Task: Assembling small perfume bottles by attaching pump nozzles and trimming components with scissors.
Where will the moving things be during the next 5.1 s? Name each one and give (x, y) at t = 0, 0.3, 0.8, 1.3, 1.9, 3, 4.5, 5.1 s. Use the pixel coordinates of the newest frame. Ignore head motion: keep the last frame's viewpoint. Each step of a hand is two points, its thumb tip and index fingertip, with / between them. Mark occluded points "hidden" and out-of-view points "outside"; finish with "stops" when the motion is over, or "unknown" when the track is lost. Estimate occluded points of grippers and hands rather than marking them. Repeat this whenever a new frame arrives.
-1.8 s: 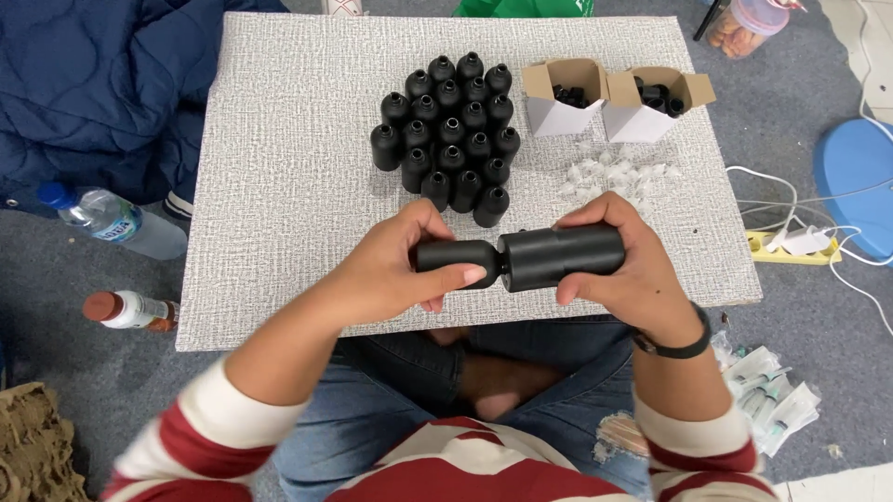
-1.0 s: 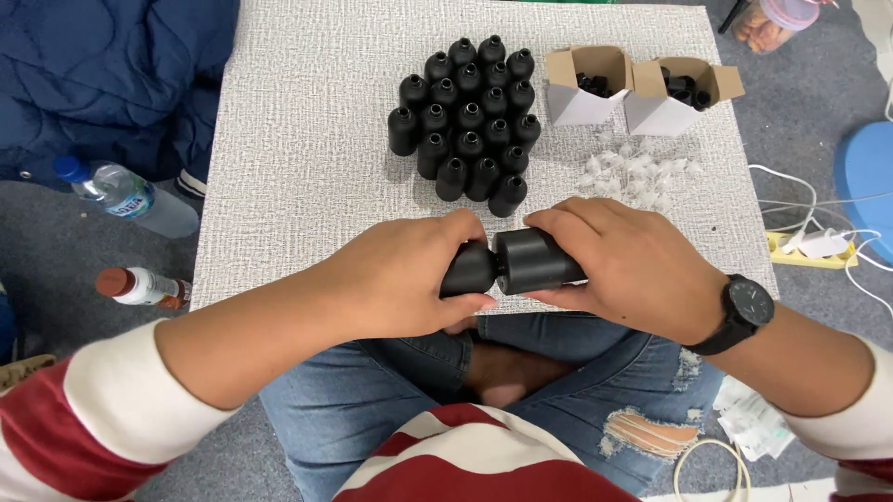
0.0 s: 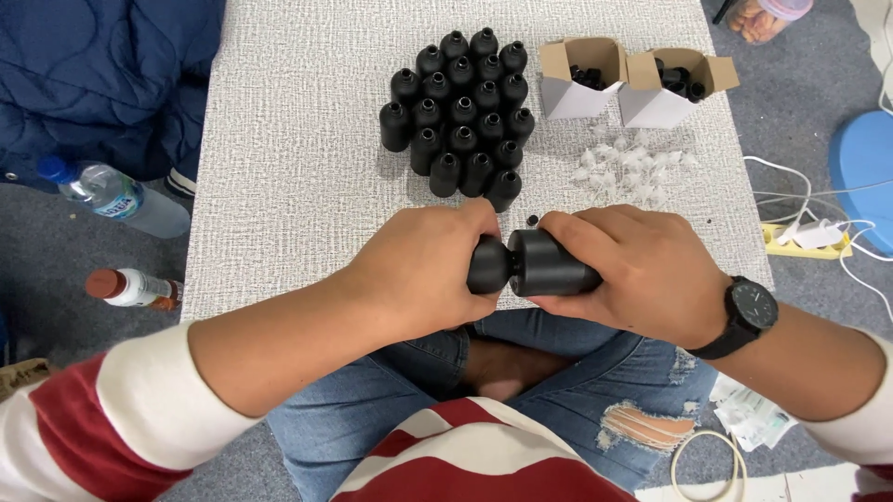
matte black perfume bottle: (474, 265) (478, 272) (395, 196) (418, 226) (453, 223) (491, 240) (502, 260) (490, 250)
black cylindrical pressing tool: (558, 262) (559, 267) (748, 179) (682, 221) hidden (698, 230) stops
left hand: (478, 297)/(480, 243) (483, 298)/(484, 257) (425, 219)/(406, 175) (435, 219)/(438, 192) (432, 193)/(455, 188) (519, 256)/(496, 218) (492, 261)/(508, 245) (524, 282)/(486, 237)
right hand: (547, 300)/(546, 220) (547, 301)/(544, 237) (743, 210)/(773, 164) (674, 244)/(694, 206) (674, 199)/(692, 186) (532, 234)/(526, 216) (539, 237)/(513, 221) (529, 241)/(528, 218)

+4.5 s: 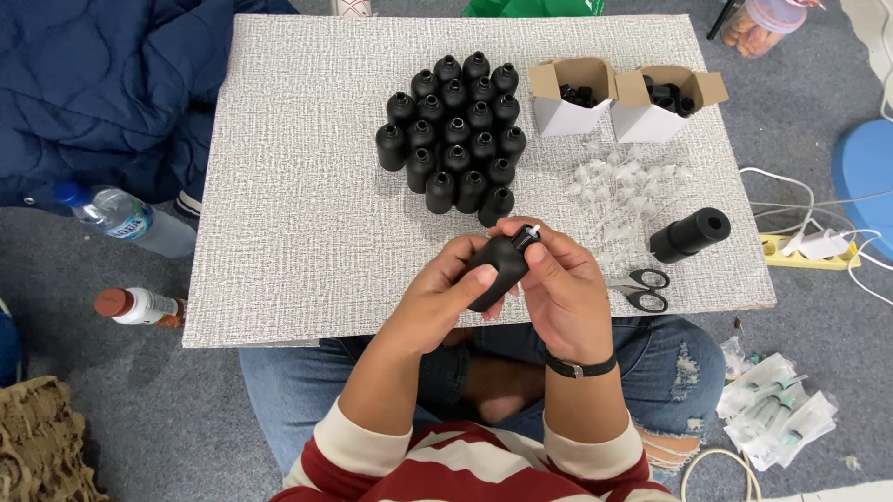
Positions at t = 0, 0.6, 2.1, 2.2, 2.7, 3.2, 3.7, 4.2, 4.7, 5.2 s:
matte black perfume bottle: (495, 268) (485, 259) (472, 247) (478, 244) (485, 256) (440, 233) (423, 242) (467, 283) (466, 286) (471, 290)
small black spray nozzle head: (531, 231) (531, 231) (531, 231) (531, 231) (531, 231) (531, 231) (532, 224) (547, 249) (541, 253) (538, 258)
left hand: (486, 269)/(502, 253) (519, 289)/(481, 247) (497, 261)/(464, 227) (497, 263)/(473, 221) (494, 271)/(486, 234) (451, 239)/(433, 216) (424, 240)/(425, 220) (481, 306)/(485, 260) (481, 306)/(484, 262) (491, 305)/(493, 264)
right hand: (530, 245)/(505, 230) (523, 249)/(521, 226) (510, 251)/(512, 221) (516, 244)/(518, 214) (516, 240)/(506, 216) (586, 207)/(592, 198) (531, 231)/(533, 216) (560, 257)/(556, 236) (555, 258)/(551, 234) (553, 256)/(541, 245)

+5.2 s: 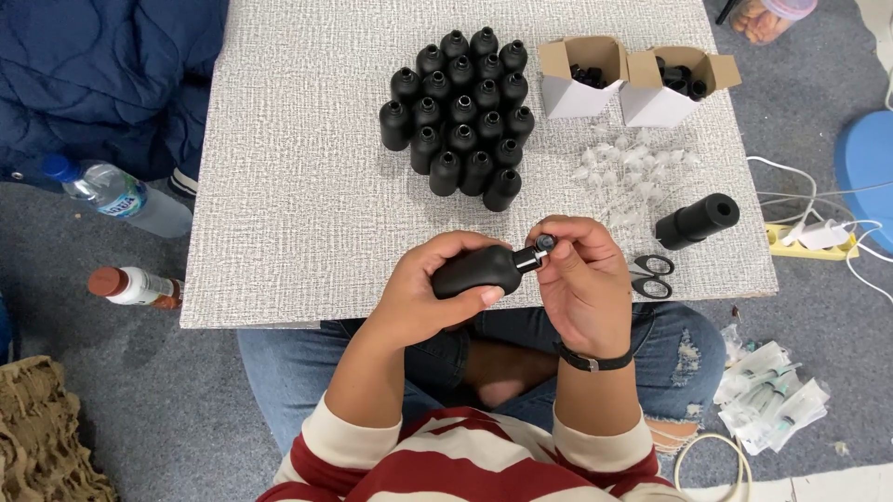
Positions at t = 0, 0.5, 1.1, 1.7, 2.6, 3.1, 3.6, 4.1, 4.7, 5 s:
matte black perfume bottle: (476, 273) (476, 270) (478, 269) (471, 270) (460, 260) (462, 267) (463, 263) (477, 229) (496, 246) (494, 264)
small black spray nozzle head: (544, 243) (546, 244) (540, 242) (528, 235) (487, 213) (481, 222) (481, 215) (499, 178) (505, 199) (515, 221)
left hand: (497, 289)/(499, 248) (493, 281)/(495, 251) (494, 276)/(494, 256) (481, 265)/(488, 253) (453, 243)/(471, 238) (448, 246)/(473, 237) (452, 249)/(470, 218) (467, 228)/(489, 203) (502, 209)/(510, 181) (518, 234)/(516, 212)
right hand: (560, 240)/(547, 229) (568, 239)/(552, 227) (559, 237)/(546, 227) (538, 231)/(537, 229) (464, 243)/(489, 203) (461, 245)/(482, 216) (464, 242)/(486, 209) (478, 232)/(510, 155) (493, 250)/(493, 206) (579, 222)/(483, 220)

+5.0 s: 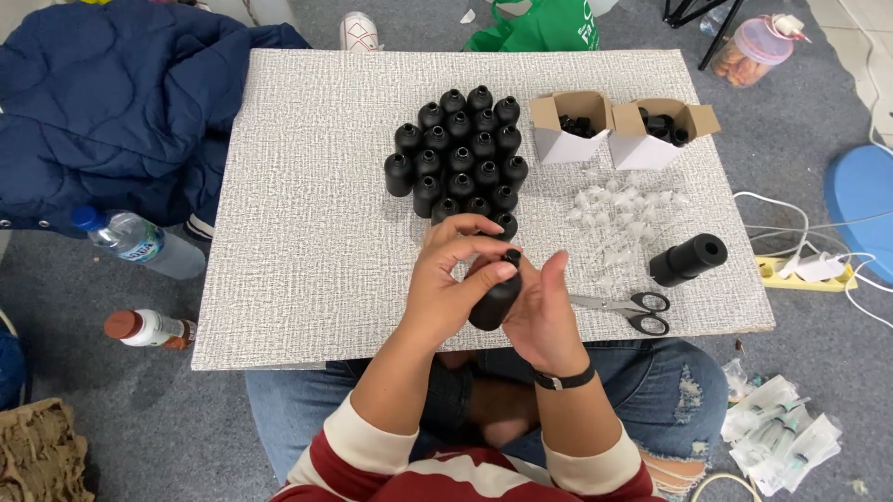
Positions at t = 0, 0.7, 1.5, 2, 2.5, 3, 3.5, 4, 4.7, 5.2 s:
matte black perfume bottle: (494, 297) (507, 292) (474, 281) (468, 282) (472, 280) (473, 279) (473, 282) (469, 266) (471, 241) (460, 249)
small black spray nozzle head: (512, 257) (496, 262) (482, 267) (473, 273) (476, 273) (476, 271) (476, 272) (470, 247) (505, 205) (511, 226)
black bottle cap: hidden hidden hidden hidden hidden hidden hidden (541, 147) (529, 188) (532, 217)
left hand: (515, 269)/(512, 249) (528, 301)/(508, 235) (497, 295)/(480, 254) (493, 294)/(471, 262) (493, 294)/(479, 262) (495, 290)/(478, 263) (495, 291)/(478, 264) (490, 280)/(468, 247) (492, 253)/(485, 209) (481, 263)/(465, 222)
right hand: (572, 256)/(483, 256) (526, 248)/(492, 280) (514, 278)/(484, 263) (655, 165)/(655, 153) (696, 128)/(683, 119) (682, 119)/(684, 129) (678, 94)/(674, 92) (554, 154)/(538, 131) (517, 203)/(533, 168) (526, 234)/(542, 200)

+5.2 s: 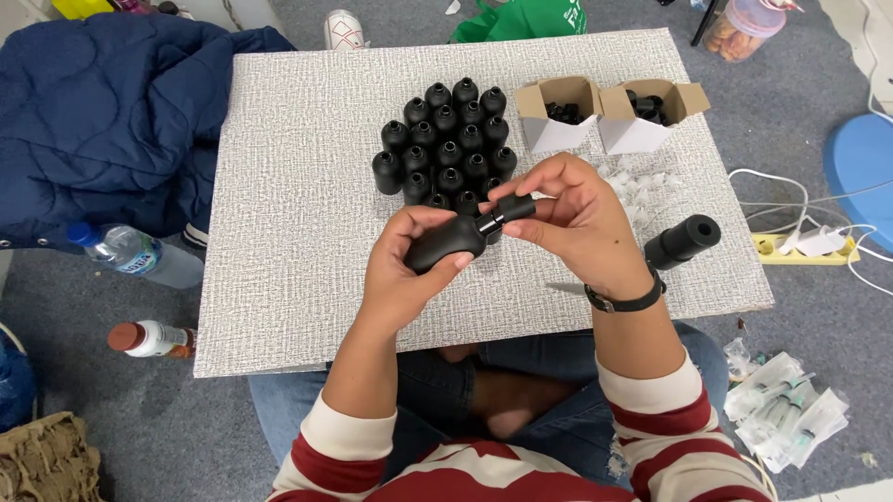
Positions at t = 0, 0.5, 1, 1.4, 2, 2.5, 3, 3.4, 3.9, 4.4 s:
matte black perfume bottle: (445, 244) (445, 250) (434, 259) (423, 266) (426, 262) (428, 259) (428, 263) stops
black bottle cap: (515, 208) (508, 228) (500, 241) (489, 263) (494, 263) (494, 258) (494, 262) stops
left hand: (467, 257)/(450, 216) (463, 260)/(451, 224) (441, 247)/(440, 240) (424, 256)/(433, 244) (424, 251)/(426, 248) (428, 244)/(424, 251) (429, 247)/(421, 257) (430, 245)/(424, 257) (428, 248)/(423, 265) (439, 255)/(425, 266)
right hand: (509, 226)/(524, 190) (505, 245)/(514, 217) (497, 259)/(502, 231) (494, 279)/(493, 246) (497, 275)/(497, 252) stops

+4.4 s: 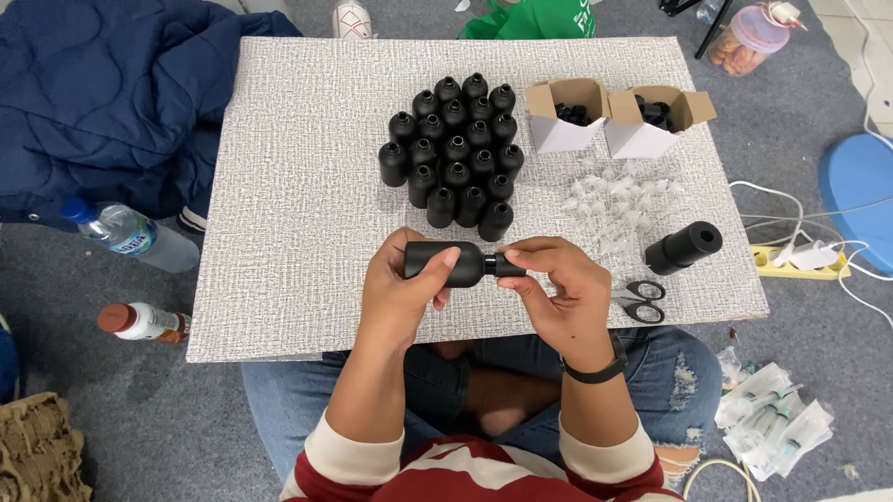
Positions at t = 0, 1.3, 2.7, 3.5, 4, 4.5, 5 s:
matte black perfume bottle: (444, 264) (491, 292) (474, 288) (479, 306) (478, 297) (477, 246) (491, 258)
black bottle cap: (511, 264) (522, 244) (495, 238) (506, 266) (500, 267) (477, 200) (481, 214)
left hand: (451, 251)/(435, 262) (490, 289)/(501, 309) (477, 280)/(484, 299) (484, 293)/(495, 325) (492, 309)/(490, 315) (485, 243)/(478, 232) (483, 211)/(509, 203)
right hand: (503, 271)/(509, 255) (551, 227)/(508, 232) (523, 216)/(487, 226) (503, 226)/(523, 267) (494, 228)/(526, 271) (513, 256)/(474, 223) (482, 284)/(481, 254)

